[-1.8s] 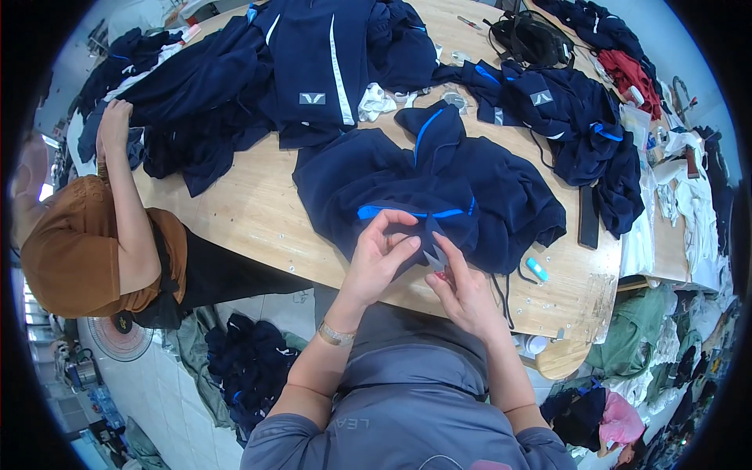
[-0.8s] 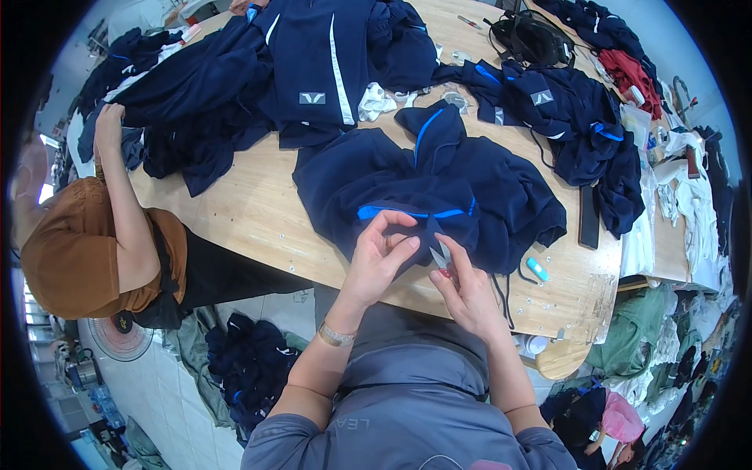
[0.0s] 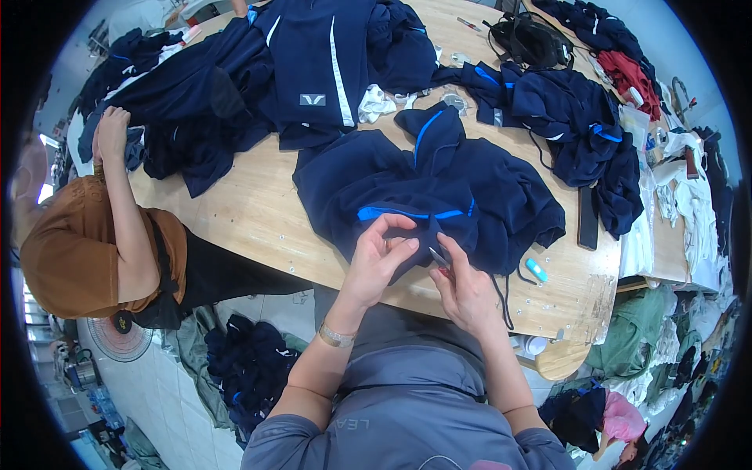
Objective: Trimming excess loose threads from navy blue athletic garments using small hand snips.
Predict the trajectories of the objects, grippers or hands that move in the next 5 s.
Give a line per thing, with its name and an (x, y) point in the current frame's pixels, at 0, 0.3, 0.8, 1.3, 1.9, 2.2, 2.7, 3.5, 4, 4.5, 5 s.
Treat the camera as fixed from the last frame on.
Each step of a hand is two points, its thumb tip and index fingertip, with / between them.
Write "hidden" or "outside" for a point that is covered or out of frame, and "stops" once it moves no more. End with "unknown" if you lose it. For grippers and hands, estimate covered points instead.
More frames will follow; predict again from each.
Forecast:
red-handled thread snips: (442, 262) (443, 261) (457, 254) (458, 272) (450, 260) (444, 260) (452, 255) (450, 256) (447, 255) (448, 278) (452, 262)
right hand: (433, 274)/(444, 235) (433, 273)/(445, 233) (444, 264)/(459, 240) (435, 259)/(445, 242) (438, 268)/(451, 261) (432, 267)/(449, 265) (441, 263)/(458, 257) (435, 264)/(453, 254) (436, 263)/(452, 255) (439, 259)/(435, 246) (436, 268)/(454, 259)

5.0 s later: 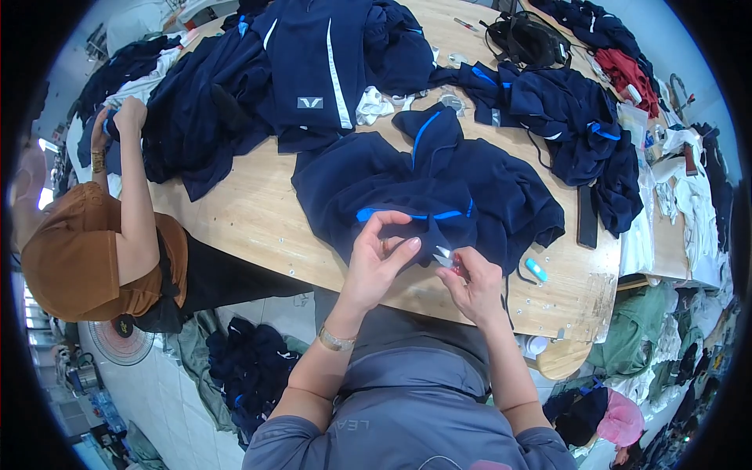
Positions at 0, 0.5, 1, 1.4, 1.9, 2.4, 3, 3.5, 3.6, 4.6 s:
red-handled thread snips: (451, 263) (447, 261) (448, 262) (448, 258) (468, 238) (463, 217) (466, 212) (472, 223) (483, 229) (456, 268)
left hand: (417, 243)/(408, 220) (418, 247)/(408, 221) (415, 244)/(406, 220) (417, 243)/(408, 220) (415, 241)/(407, 219) (410, 236)/(401, 213) (407, 233)/(411, 220) (413, 248)/(413, 234) (396, 250)/(402, 250) (401, 242)/(412, 245)
right hand: (436, 269)/(453, 260) (432, 270)/(458, 267) (431, 269)/(454, 267) (430, 267)/(454, 265) (455, 245)/(463, 245) (441, 223)/(444, 235) (447, 214)/(450, 235) (452, 219)/(445, 224) (460, 223)/(446, 227) (441, 255)/(444, 233)

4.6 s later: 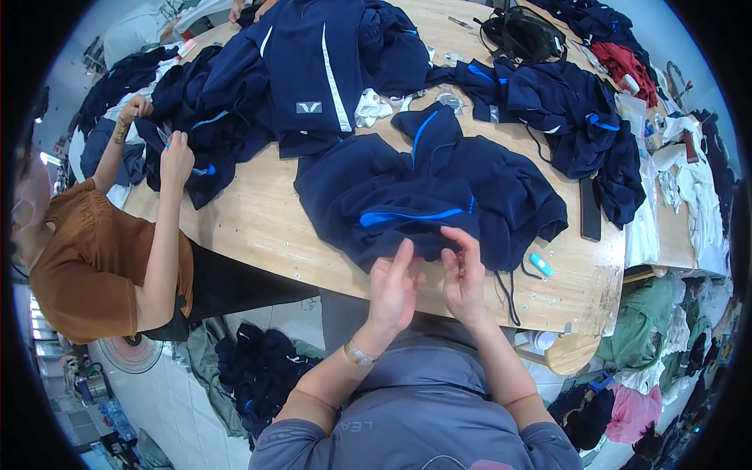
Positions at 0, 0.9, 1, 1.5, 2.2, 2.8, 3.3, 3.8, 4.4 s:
red-handled thread snips: (459, 266) (448, 256) (447, 256) (479, 225) (469, 254) (448, 252) (450, 252) (456, 243) (483, 228)
left hand: (403, 242)/(414, 245) (415, 253)/(414, 246) (417, 255)/(416, 248) (412, 255)/(416, 240) (389, 243)/(405, 247) (390, 241)/(408, 239) (388, 242)/(406, 240) (389, 245)/(406, 245) (390, 257)/(385, 262)
right hand: (444, 253)/(446, 231) (437, 264)/(456, 254) (436, 264)/(455, 254) (462, 236)/(463, 248) (448, 253)/(451, 255) (434, 261)/(453, 253) (437, 260)/(458, 257) (444, 251)/(460, 250) (454, 236)/(477, 236)

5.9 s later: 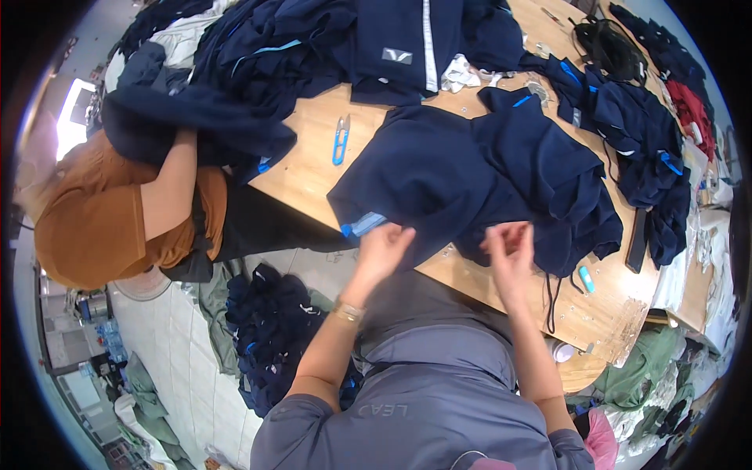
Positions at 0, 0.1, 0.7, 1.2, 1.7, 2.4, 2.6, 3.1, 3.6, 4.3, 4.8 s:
navy athletic garment with blue trim and drawstring: (476, 182) (475, 183) (489, 188) (498, 186) (503, 189) (508, 188) (513, 187) (517, 185) stops
red-handled thread snips: (521, 237) (497, 231) (508, 236) (495, 256) (532, 253) (504, 254) (501, 252) (500, 235) (492, 237) (490, 239) (516, 231)
left hand: (408, 231)/(400, 238) (446, 252)/(438, 252) (437, 233)/(435, 247) (450, 231)/(455, 244) (448, 228)/(444, 239) (451, 225)/(464, 232) (457, 229)/(470, 238) (452, 208)/(455, 233) (444, 215)/(467, 219) (446, 211)/(452, 230) (451, 214)/(467, 225)
right hand: (496, 229)/(511, 238) (462, 238)/(480, 240) (472, 246)/(490, 247) (473, 249)/(489, 248) (494, 242)/(514, 252) (482, 241)/(490, 231) (481, 238)/(487, 228) (488, 242)/(498, 241) (481, 241)/(495, 241) (478, 243)/(497, 244) (495, 232)/(508, 239)

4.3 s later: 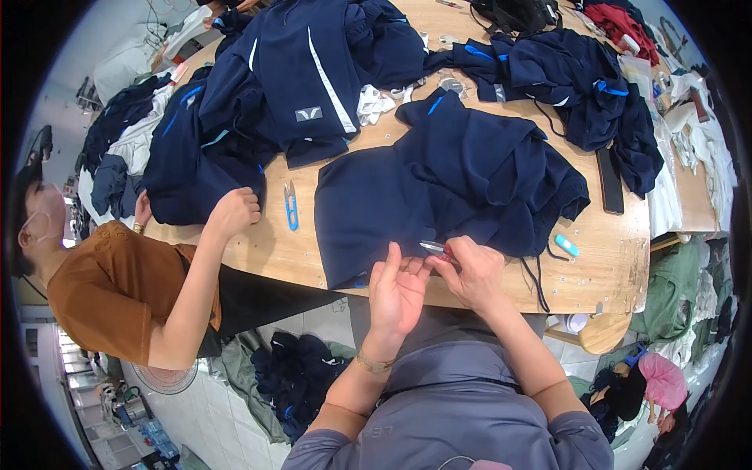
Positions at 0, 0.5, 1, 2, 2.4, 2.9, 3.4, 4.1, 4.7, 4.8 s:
navy athletic garment with blue trim and drawstring: (447, 193) (446, 192) (445, 196) (439, 198) (429, 201) (433, 199) (445, 197) stops
red-handled thread snips: (442, 251) (463, 235) (476, 229) (482, 174) (414, 263) (473, 217) (480, 207) (444, 247) stops
left hand: (387, 244)/(398, 259) (392, 245)/(409, 250) (398, 245)/(389, 236) (393, 216)/(390, 210) (372, 279)/(369, 272) (399, 261)/(401, 248) (406, 242)/(404, 238) (395, 232)/(393, 240) (390, 228)/(392, 225) (386, 226)/(387, 217)
right hand: (431, 260)/(450, 254) (441, 245)/(460, 245) (458, 230)/(460, 233) (460, 176)/(457, 195) (404, 272)/(424, 259) (441, 247)/(459, 239) (446, 231)/(469, 228) (434, 262)/(460, 252) stops

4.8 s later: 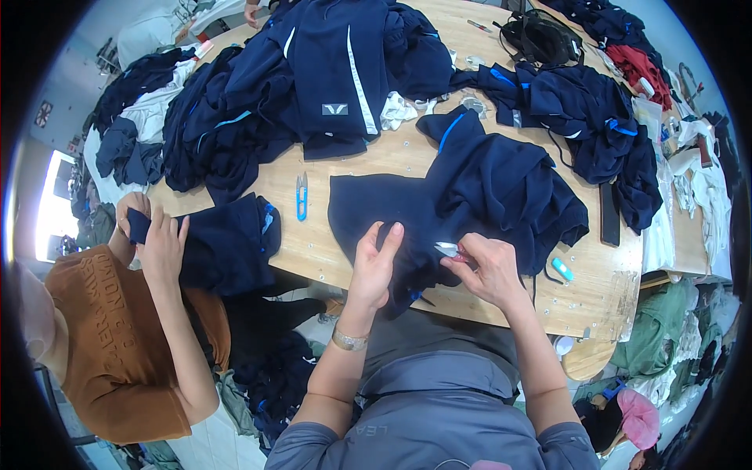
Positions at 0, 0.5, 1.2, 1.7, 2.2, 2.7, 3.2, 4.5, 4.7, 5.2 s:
red-handled thread snips: (455, 253) (450, 253) (447, 259) (454, 254) (454, 250) (489, 230) (470, 242) (495, 218) (501, 224) (507, 262)
left hand: (400, 227)/(398, 219) (405, 227)/(407, 224) (410, 232)/(405, 238) (407, 229)/(403, 234) (415, 234)/(408, 240) (353, 221)/(337, 217) (373, 276)/(378, 269) (391, 239)/(393, 228) (395, 243)/(396, 230) outside
right hand: (445, 264)/(467, 259) (444, 264)/(465, 257) (429, 254)/(431, 247) (441, 267)/(462, 257) (439, 261)/(463, 254) (465, 230)/(484, 242) (443, 251)/(458, 250) (465, 229)/(477, 228) (470, 236)/(486, 238) (471, 277)/(496, 275)

